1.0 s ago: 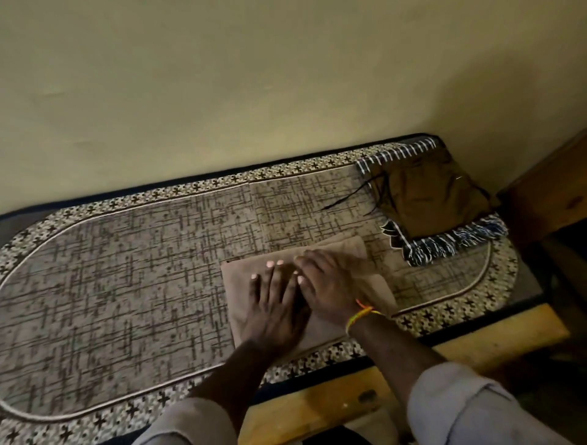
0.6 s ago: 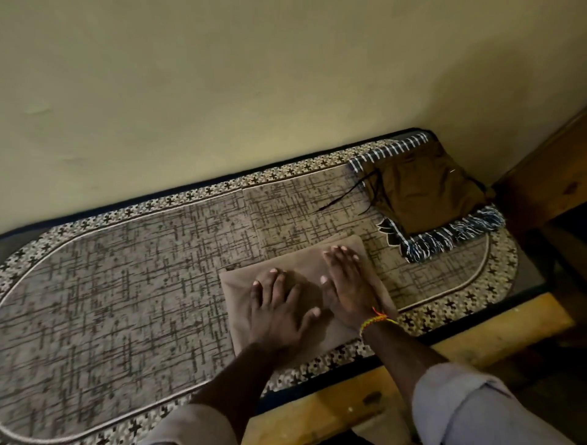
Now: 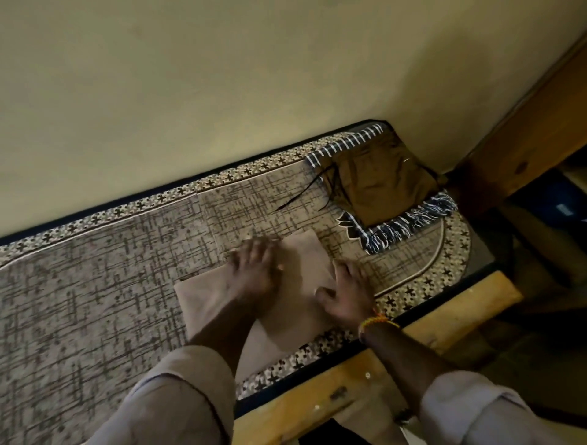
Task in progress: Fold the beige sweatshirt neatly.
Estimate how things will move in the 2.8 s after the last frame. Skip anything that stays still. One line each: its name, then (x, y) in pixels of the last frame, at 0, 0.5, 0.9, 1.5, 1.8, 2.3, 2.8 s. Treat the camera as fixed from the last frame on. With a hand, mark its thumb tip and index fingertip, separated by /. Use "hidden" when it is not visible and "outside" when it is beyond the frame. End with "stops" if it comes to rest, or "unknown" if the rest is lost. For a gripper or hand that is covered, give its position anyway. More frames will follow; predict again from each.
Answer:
beige sweatshirt: (266, 307) (258, 319) (266, 271) (459, 157) (390, 168) (372, 174) (373, 175)
left hand: (278, 264)/(267, 240) (217, 308)/(212, 292) (226, 260)/(230, 241) (397, 105)/(396, 92) (346, 106)/(324, 108) (349, 187)/(338, 202) (362, 187)/(354, 193)
right hand: (317, 291)/(334, 264) (241, 303)/(249, 233) (273, 236)/(270, 215) (512, 115)/(505, 99) (407, 116)/(411, 102) (404, 169)/(413, 175) (395, 184)/(405, 188)

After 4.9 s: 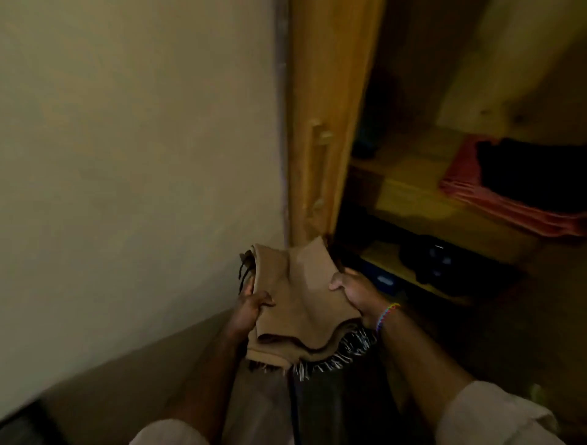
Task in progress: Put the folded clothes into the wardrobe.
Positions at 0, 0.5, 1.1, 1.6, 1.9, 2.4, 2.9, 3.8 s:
beige sweatshirt: (301, 301) (444, 251) (460, 135) (431, 136) (430, 140) (411, 143) (411, 143) hidden
brown drawstring shorts: (249, 261) (422, 198) (425, 89) hidden hidden hidden hidden hidden
striped fringed scarf: (335, 358) (446, 309) (456, 182) (437, 174) (447, 174) (428, 167) (428, 167) hidden
left wooden wardrobe door: (326, 110) (326, 110) (326, 110) (326, 110) (326, 110) (340, 61) (341, 21) (355, 14)
right wooden wardrobe door: (550, 339) (550, 339) (550, 339) (550, 339) (550, 339) (550, 339) outside outside
left hand: (274, 303)/(271, 274) (421, 233)/(434, 216) (437, 118)/(425, 105) (421, 138)/(405, 134) (436, 149)/(418, 147) (395, 177)/(366, 182) (397, 133)/(384, 145) (406, 112)/(392, 113)
right hand: (329, 287)/(325, 279) (488, 254)/(482, 248) (494, 135)/(495, 123) (461, 161)/(473, 153) (463, 174)/(469, 168) (570, 227)/outside outside (451, 127)/(460, 114)

